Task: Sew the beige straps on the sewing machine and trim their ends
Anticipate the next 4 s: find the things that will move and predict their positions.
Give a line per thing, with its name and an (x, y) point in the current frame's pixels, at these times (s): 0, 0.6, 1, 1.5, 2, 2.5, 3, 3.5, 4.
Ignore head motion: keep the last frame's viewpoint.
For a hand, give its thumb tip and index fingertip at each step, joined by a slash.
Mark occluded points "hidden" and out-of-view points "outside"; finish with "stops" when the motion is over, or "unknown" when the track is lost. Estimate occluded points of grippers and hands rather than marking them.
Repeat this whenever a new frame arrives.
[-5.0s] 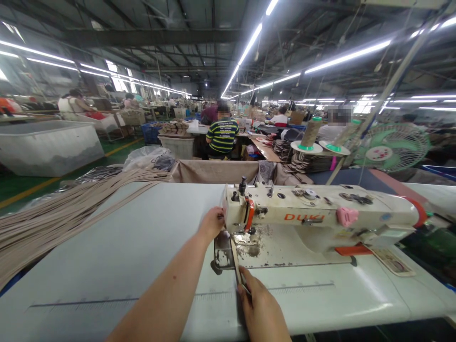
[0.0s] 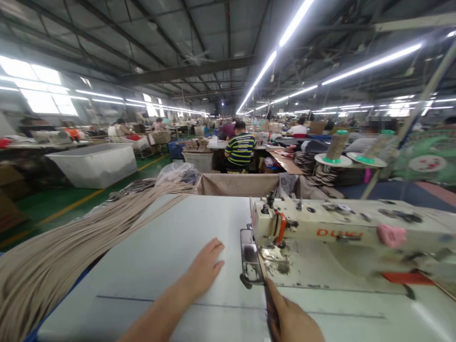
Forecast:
beige strap: (262, 268) (266, 282) (264, 269) hidden hidden hidden (240, 212) (234, 218) (231, 224)
left hand: (219, 260)/(225, 246) (264, 298)/(269, 272) (267, 300)/(267, 270) (263, 286)/(263, 261) (262, 279)/(263, 259) (255, 245)/(262, 243) (255, 246)/(261, 243) (252, 255)/(254, 257) (255, 267)/(258, 268)
right hand: (282, 316)/(267, 279) (297, 300)/(287, 283) (303, 307)/(293, 290) (304, 306)/(294, 291) (304, 309)/(295, 293) (305, 310)/(296, 293) (303, 310)/(296, 294) (306, 310)/(296, 295) (306, 313)/(296, 295)

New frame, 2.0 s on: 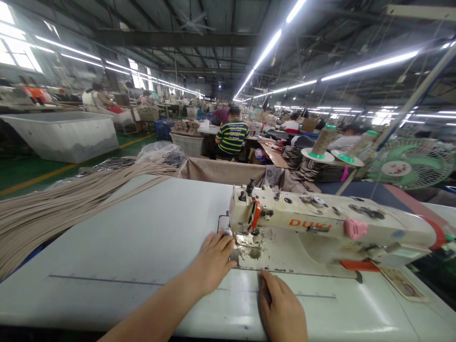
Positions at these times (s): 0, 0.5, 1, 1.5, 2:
beige strap: hidden hidden (221, 198) (213, 204) (210, 209)
left hand: (233, 262)/(237, 243) (231, 230)/(238, 229) (231, 231)/(237, 229) (227, 239)/(228, 242) (228, 251)/(231, 252)

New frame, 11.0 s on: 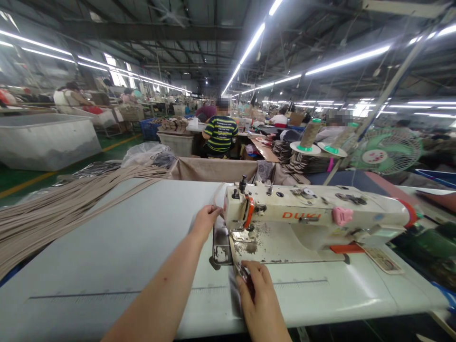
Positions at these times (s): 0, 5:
beige strap: (234, 255) (236, 267)
small metal thread snips: (244, 276) (265, 282)
left hand: (221, 208)/(220, 213) (237, 296)/(235, 253)
right hand: (242, 276)/(240, 263) (265, 279)/(257, 269)

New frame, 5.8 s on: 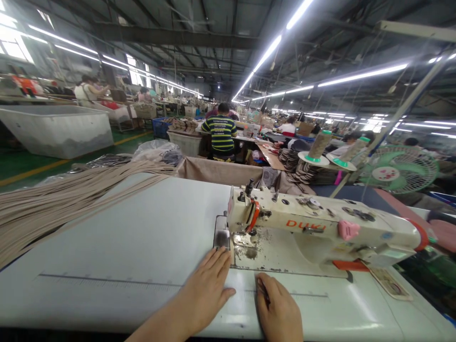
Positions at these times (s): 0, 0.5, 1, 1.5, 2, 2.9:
beige strap: (232, 253) hidden hidden hidden (220, 199) (211, 208)
left hand: (232, 288)/(235, 256) (232, 266)/(234, 243) (233, 263)/(233, 241) (230, 229)/(237, 225) (231, 233)/(232, 229) (226, 250)/(228, 252)

